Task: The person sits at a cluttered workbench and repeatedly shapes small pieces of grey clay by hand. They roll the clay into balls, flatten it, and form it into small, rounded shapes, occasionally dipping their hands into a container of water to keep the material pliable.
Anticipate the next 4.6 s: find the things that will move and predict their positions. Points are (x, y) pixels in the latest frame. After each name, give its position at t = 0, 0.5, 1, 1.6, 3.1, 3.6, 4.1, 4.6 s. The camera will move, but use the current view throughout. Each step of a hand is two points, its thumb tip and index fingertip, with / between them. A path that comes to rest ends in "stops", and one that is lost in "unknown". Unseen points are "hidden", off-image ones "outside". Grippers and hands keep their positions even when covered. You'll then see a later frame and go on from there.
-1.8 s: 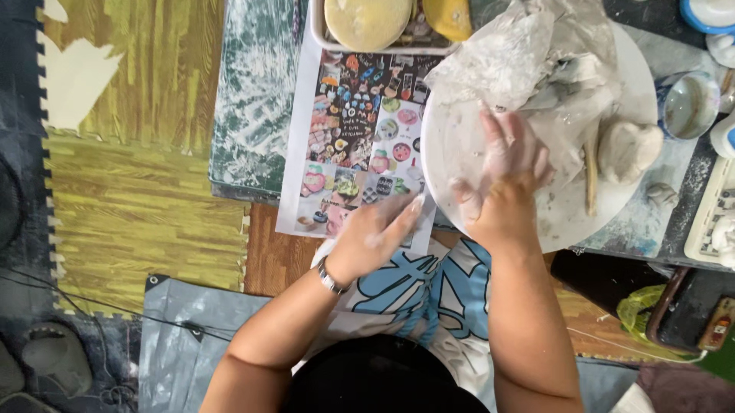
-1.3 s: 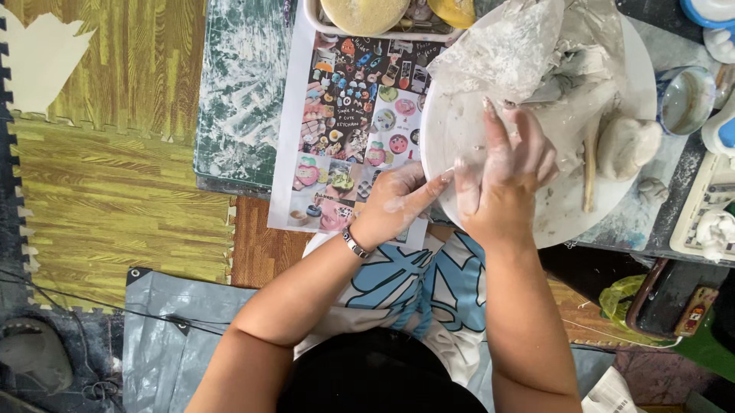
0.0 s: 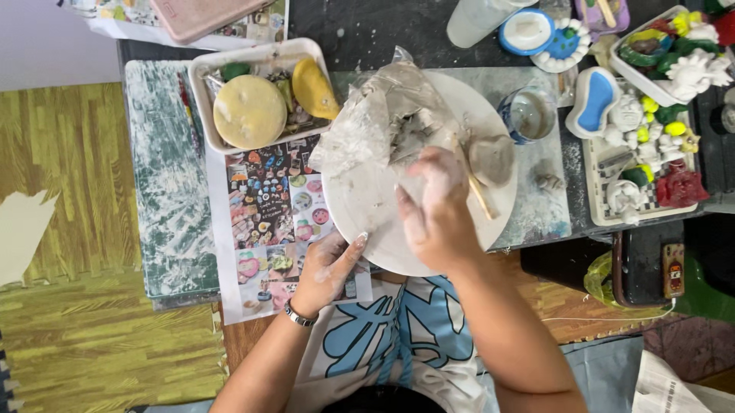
small grey clay piece: hidden hidden (422, 218) hidden (393, 218) stops
clear plastic bag of clay: (385, 120) (385, 120) (385, 120) (385, 120) (385, 120) (383, 117) (379, 104) (379, 101)
left hand: (362, 241)/(364, 246) (361, 241)/(363, 241) (361, 242)/(363, 244) (360, 243)/(365, 240) (413, 249)/(393, 211) (373, 172)/(357, 107) (338, 155)/(346, 113) (340, 143)/(346, 116)
right hand: (403, 191)/(414, 168) (389, 198)/(414, 172) (403, 203)/(419, 191) (386, 221)/(393, 189) (436, 171)/(441, 142) (395, 161)/(414, 137) (383, 176)/(407, 132) (359, 158)/(400, 136)

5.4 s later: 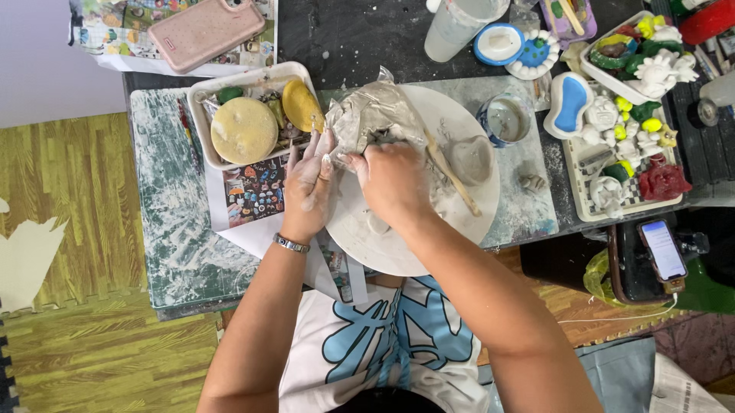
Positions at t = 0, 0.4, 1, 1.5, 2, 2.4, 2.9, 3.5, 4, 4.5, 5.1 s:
clear plastic bag of clay: (371, 119) (371, 124) (378, 129) (382, 139) (380, 144) (381, 144) (378, 139) (375, 128) (373, 130) (372, 130) (380, 132)
left hand: (331, 165)/(339, 147) (333, 150)/(319, 106) (364, 127)/(367, 97) (374, 133)/(366, 90) (372, 134)/(368, 94) (370, 135)/(367, 96) (363, 127)/(364, 99) (380, 146)/(356, 91) (377, 160)/(356, 95) stops
right hand: (350, 161)/(373, 168) (356, 162)/(368, 165) (355, 176)/(368, 172) (373, 210)/(377, 195) (377, 247)/(362, 218) (380, 252)/(370, 209) (388, 155)/(403, 110) (395, 134)/(404, 112) (397, 132)/(407, 124) (397, 124)/(407, 124) (397, 114)/(412, 123)

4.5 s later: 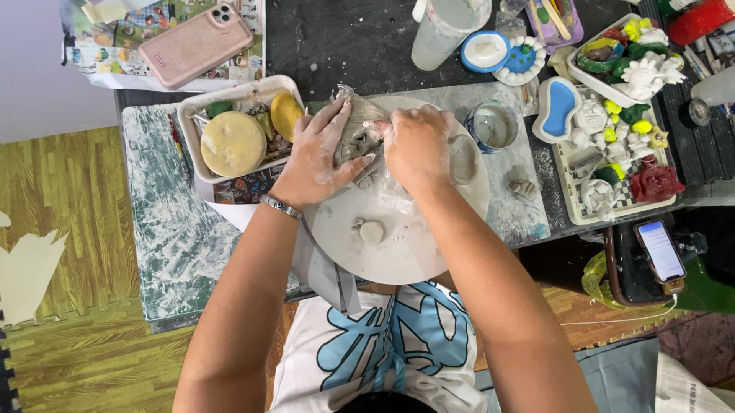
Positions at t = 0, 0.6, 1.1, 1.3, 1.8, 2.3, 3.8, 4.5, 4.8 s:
clear plastic bag of clay: (359, 135) (366, 137) (366, 134) (374, 144) (371, 139) (362, 133) (358, 133) (347, 160) (347, 160)
left hand: (363, 165)/(346, 103) (364, 168)/(344, 99) (367, 163)/(344, 91) (366, 172)/(344, 101) (369, 169)/(343, 100) (367, 168)/(341, 100) (361, 158)/(338, 99) (320, 244)/(316, 202) (329, 262)/(324, 214)
right hand: (385, 128)/(396, 127) (385, 118)/(401, 126) (388, 140)/(394, 115) (401, 138)/(402, 119) (390, 155)/(392, 107) (387, 156)/(376, 138) (382, 182)/(380, 169) (365, 267)/(368, 209) (363, 255)/(357, 219)

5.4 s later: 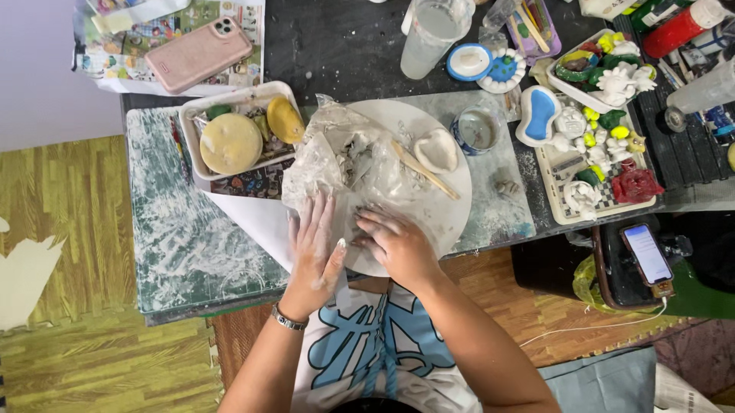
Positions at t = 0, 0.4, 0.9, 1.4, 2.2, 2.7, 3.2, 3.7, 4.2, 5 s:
small grey clay piece: (369, 225) (369, 225) (374, 227) (379, 229) (379, 229) (379, 229) (379, 229) (374, 233) (389, 219) (382, 243)
left hand: (347, 246)/(330, 199) (365, 250)/(355, 211) (376, 251)/(367, 217) (393, 270)/(361, 215) (389, 262)/(370, 221) (373, 267)/(356, 215) (366, 265)/(353, 214) (371, 267)/(354, 214) (362, 266)/(348, 215) (376, 252)/(374, 225)
right hand: (365, 245)/(361, 222) (376, 250)/(377, 203) (391, 239)/(373, 204) (379, 244)/(378, 201) (386, 237)/(378, 213) (378, 256)/(378, 200) (379, 251)/(379, 209) (378, 245)/(373, 209) (391, 232)/(387, 200) (407, 235)/(377, 208)

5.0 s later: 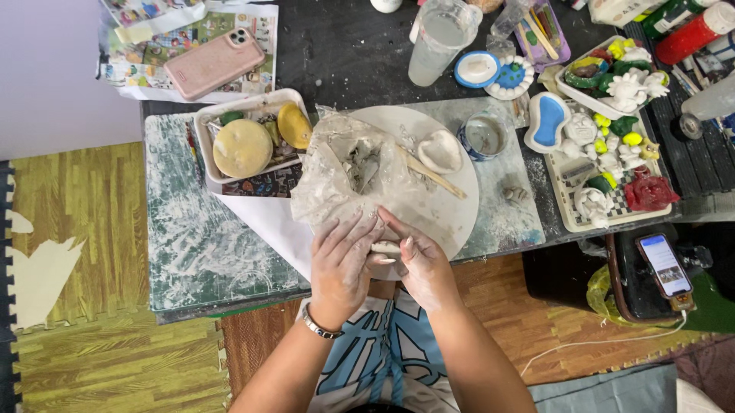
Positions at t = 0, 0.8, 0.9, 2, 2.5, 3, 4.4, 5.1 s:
small grey clay piece: (386, 247) (389, 238) (394, 235) (350, 277) (360, 290) (430, 249) (466, 12) hidden
left hand: (380, 255)/(378, 228) (385, 253)/(382, 224) (386, 261)/(366, 201) (302, 234)/(348, 201) (282, 234)/(342, 194) (323, 240)/(366, 212) (357, 241)/(388, 230) (358, 239)/(373, 207)
right hand: (411, 238)/(381, 212) (409, 227)/(388, 222) (411, 236)/(391, 213) (344, 293)/(347, 257) (339, 309)/(336, 279) (422, 244)/(420, 243) (457, 21)/(464, 3) (452, 25)/(456, 15)

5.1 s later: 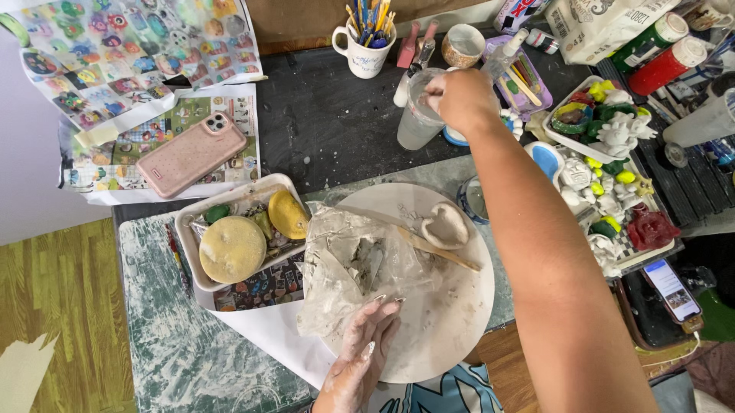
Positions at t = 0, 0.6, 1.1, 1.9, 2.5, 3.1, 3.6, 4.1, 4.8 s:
small grey clay piece: hidden hidden hidden (355, 400) hidden hidden (360, 362) hidden hidden
left hand: (364, 348)/(373, 302) (363, 348)/(376, 303) (362, 343)/(372, 299) (311, 397)/(348, 316) (325, 370)/(355, 304) (339, 356)/(362, 296) (320, 329)/(360, 328) (351, 379)/(369, 295) (344, 329)/(378, 288)
right hand: (425, 99)/(426, 89) (443, 76)/(445, 72) (458, 73)/(454, 70) (361, 398)/(360, 375) (364, 401)/(350, 368) (375, 373)/(362, 337) (423, 399)/(425, 312) (395, 378)/(374, 355) (463, 289)/(449, 330)

